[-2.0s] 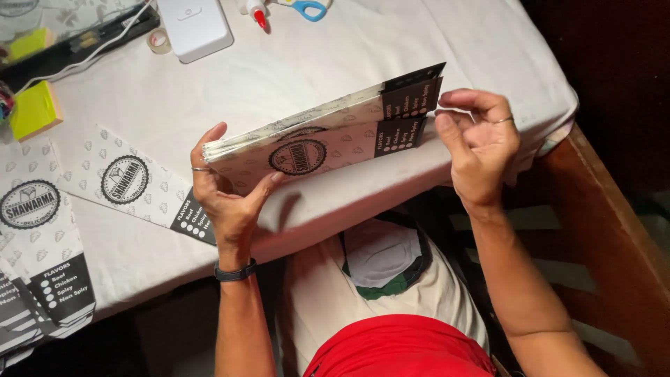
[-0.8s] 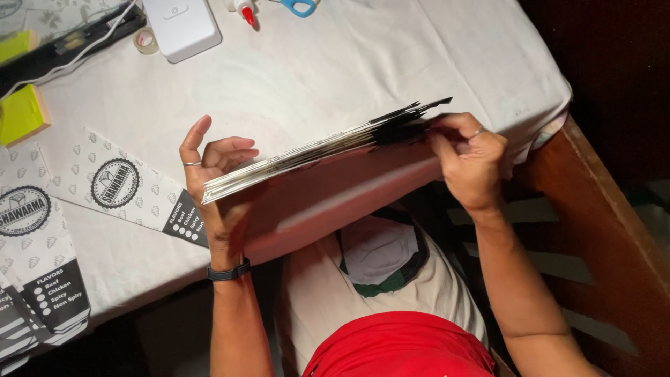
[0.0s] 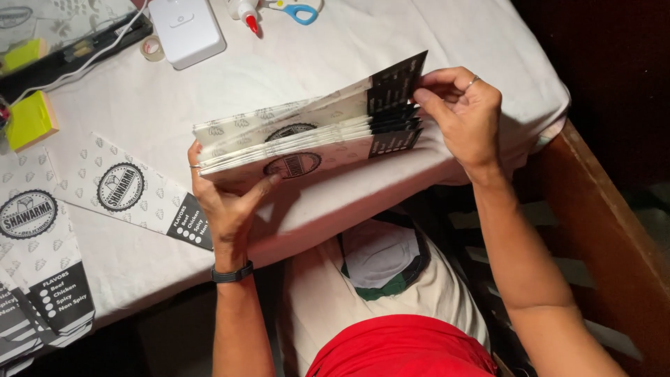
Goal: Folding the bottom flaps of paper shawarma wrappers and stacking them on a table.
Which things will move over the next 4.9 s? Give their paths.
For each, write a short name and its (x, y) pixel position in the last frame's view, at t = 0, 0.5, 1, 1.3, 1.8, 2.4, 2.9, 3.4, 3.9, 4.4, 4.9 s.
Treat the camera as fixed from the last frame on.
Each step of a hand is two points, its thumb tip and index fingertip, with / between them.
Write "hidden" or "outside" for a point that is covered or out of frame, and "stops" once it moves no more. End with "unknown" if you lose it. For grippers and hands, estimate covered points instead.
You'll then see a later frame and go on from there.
stack of folded shawarma wrappers: (312, 136) (315, 136) (314, 139) (313, 145) (313, 152) (315, 154) (315, 156) (311, 153) stops
left hand: (279, 176)/(209, 137) (283, 188)/(223, 142) (278, 186)/(222, 144) (279, 181)/(216, 134) (280, 181)/(224, 143) (274, 185)/(220, 145) (254, 169)/(215, 135) (243, 172)/(218, 149) (250, 177)/(221, 144) (259, 175)/(221, 141) (264, 173)/(225, 139)
right hand: (415, 94)/(420, 81) (422, 104)/(424, 97) (417, 71)/(427, 60) (432, 95)/(433, 87) (435, 100)/(428, 85) (428, 86)/(419, 79) (424, 98)/(419, 91) (430, 116)/(426, 105) (423, 131)/(424, 127) (427, 132)/(428, 122) (398, 143)/(411, 71)

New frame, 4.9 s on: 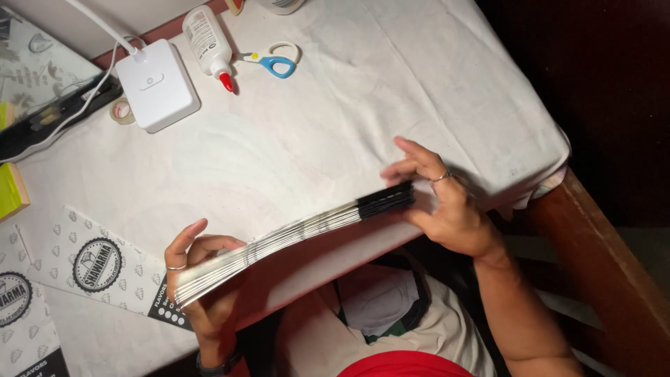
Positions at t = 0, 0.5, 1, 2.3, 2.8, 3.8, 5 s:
stack of folded shawarma wrappers: (295, 232) (295, 237) (296, 234) outside outside outside hidden
left hand: (246, 257)/(202, 224) (247, 253)/(197, 223) (252, 251)/(208, 226) outside outside outside (347, 166)/(357, 174)
right hand: (390, 212)/(399, 142) (398, 224)/(407, 139) (408, 205)/(401, 189) outside outside outside unknown

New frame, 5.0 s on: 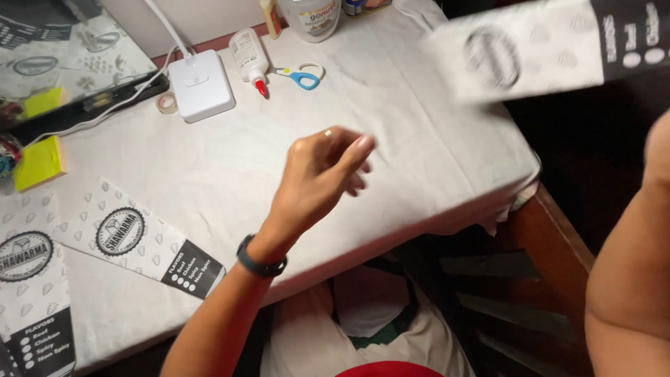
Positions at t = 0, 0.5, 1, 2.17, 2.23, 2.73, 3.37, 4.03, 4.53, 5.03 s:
stack of folded shawarma wrappers: hidden (442, 130) (430, 125) (439, 22) (440, 23) (420, 25) (346, 70) hidden hidden hidden
black and white shawarma wrapper: (138, 243) (138, 243) (138, 243) (138, 243) (138, 243) (138, 243) (155, 238) (252, 198) (258, 198) (259, 194)
black and white shawarma wrapper: hidden hidden hidden hidden hidden hidden outside outside outside (53, 278)
left hand: (363, 143)/(368, 156) (372, 184)/(369, 179) (349, 145)/(354, 139) (370, 50)/(370, 42) (370, 49)/(370, 41) (353, 59)/(348, 40) (217, 267)/(195, 252) (300, 282)/(290, 269) (290, 273)/(285, 270) (282, 275)/(285, 268)

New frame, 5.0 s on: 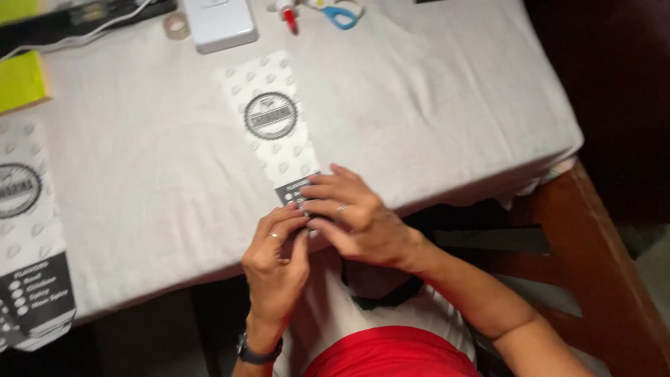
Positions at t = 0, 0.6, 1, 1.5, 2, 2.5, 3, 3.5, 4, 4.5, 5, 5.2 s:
black and white shawarma wrapper: (277, 136) (485, 78) (519, 72) (528, 74) stops
black and white shawarma wrapper: (19, 218) (42, 229) (190, 151) (313, 131) (342, 119) (342, 121) (344, 119) (419, 89) (485, 75) (492, 80) stops
black and white shawarma wrapper: (35, 212) (106, 184) (149, 168) (264, 149) (252, 145) (252, 145) (252, 145) (252, 145) (252, 145) (252, 145) (255, 147) (261, 148)
left hand: (301, 226)/(306, 219) (42, 266)/(31, 255) (219, 206)/(208, 172) (316, 190)/(305, 166) (348, 209)/(343, 190) (376, 206)/(369, 199) (364, 203)/(367, 190) (433, 180)/(439, 152) (499, 157)/(504, 133) (470, 172)/(475, 148) (293, 250)/(288, 236) (305, 242)/(296, 229)
right hand: (318, 218)/(305, 204) (502, 157)/(489, 141) (557, 142)/(543, 134) (405, 196)/(399, 190) (380, 208)/(374, 195) (381, 203)/(385, 200) (390, 194)/(388, 190) (540, 139)/(543, 125) (542, 134)/(547, 120) (564, 137)/(566, 123) (329, 238)/(320, 227) (313, 237)/(308, 226)

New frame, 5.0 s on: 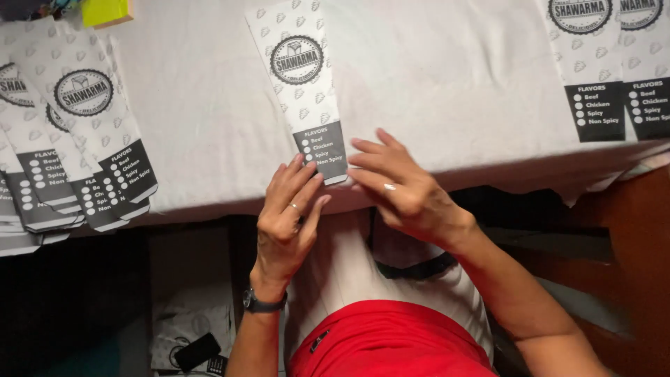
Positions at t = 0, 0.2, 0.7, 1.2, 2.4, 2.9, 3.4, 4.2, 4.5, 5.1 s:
black and white shawarma wrapper: (305, 89) (310, 90) (356, 83) (357, 82) (530, 54) stops
black and white shawarma wrapper: (98, 120) (98, 120) (98, 120) (98, 120) (98, 120) (98, 120) (192, 111) (418, 67) stops
black and white shawarma wrapper: (61, 131) (61, 131) (61, 131) (61, 131) (61, 131) (61, 131) (134, 134) (343, 84) (348, 82) (348, 82)
black and white shawarma wrapper: hidden hidden hidden hidden hidden hidden (85, 125) (150, 135) stops
left hand: (324, 195)/(321, 179) (337, 189)/(330, 174) (369, 176)/(365, 168) (366, 170)/(364, 164) (527, 152)/(549, 113) (333, 117)/(339, 88) (193, 138)/(160, 108) (376, 105)/(342, 77) (429, 167)/(429, 155) (428, 162)/(426, 159)
right hand: (362, 188)/(355, 174) (346, 184)/(343, 173) (379, 170)/(382, 169) (376, 168)/(383, 160) (593, 134)/(608, 118) (622, 141)/(628, 122) (559, 133)/(563, 117) (433, 156)/(433, 142) (442, 171)/(447, 155) (444, 157)/(450, 159)

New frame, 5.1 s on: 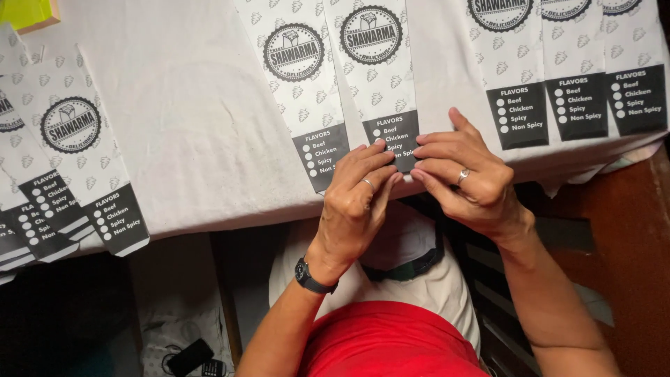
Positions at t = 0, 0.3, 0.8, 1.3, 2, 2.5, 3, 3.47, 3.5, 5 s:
black and white shawarma wrapper: (379, 71) (379, 70) (389, 70) (447, 53) (448, 59) stops
black and white shawarma wrapper: (306, 89) (306, 89) (306, 89) (306, 89) (309, 89) (299, 89) (298, 89) (304, 91) (307, 90) (396, 77)
black and white shawarma wrapper: (89, 157) (89, 157) (89, 157) (89, 157) (89, 157) (89, 157) (89, 157) (89, 157) (89, 157) (131, 145)
black and white shawarma wrapper: (19, 145) (19, 145) (19, 145) (19, 145) (19, 145) (19, 145) (19, 145) (19, 145) (19, 145) (58, 135)
left hand: (397, 174)/(395, 171) (390, 167)/(391, 163) (391, 171)/(399, 152) (446, 161)/(465, 132) (364, 187)/(366, 174) (326, 198)/(320, 185) (316, 180)/(315, 177) (321, 188)/(315, 161) (322, 189)/(316, 161) (163, 187)/(128, 156)
right hand: (413, 168)/(420, 170) (411, 166)/(420, 161) (423, 163)/(423, 155) (520, 134)/(522, 122) (530, 147)/(523, 140) (338, 198)/(340, 180) (335, 177)/(342, 176) (382, 167)/(376, 168) (395, 165)/(387, 165) (485, 151)/(489, 149)

